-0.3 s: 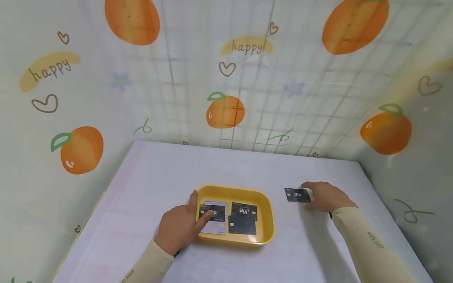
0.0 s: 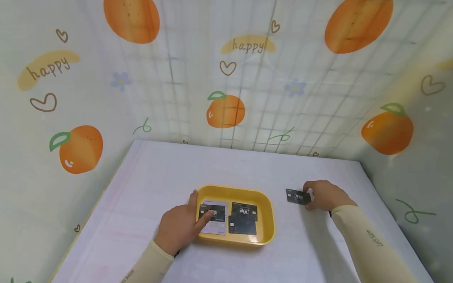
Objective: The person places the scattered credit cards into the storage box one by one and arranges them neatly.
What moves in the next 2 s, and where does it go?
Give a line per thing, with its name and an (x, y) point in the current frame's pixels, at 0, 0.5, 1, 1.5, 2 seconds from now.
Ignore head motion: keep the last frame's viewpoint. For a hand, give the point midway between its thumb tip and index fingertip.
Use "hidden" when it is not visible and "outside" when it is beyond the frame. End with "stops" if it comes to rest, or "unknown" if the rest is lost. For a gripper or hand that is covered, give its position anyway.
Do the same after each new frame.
black VIP credit card: (299, 197) (300, 197) (300, 196) (300, 195) (264, 201)
right hand: (316, 199) (318, 200) (317, 198) (315, 198) (286, 201)

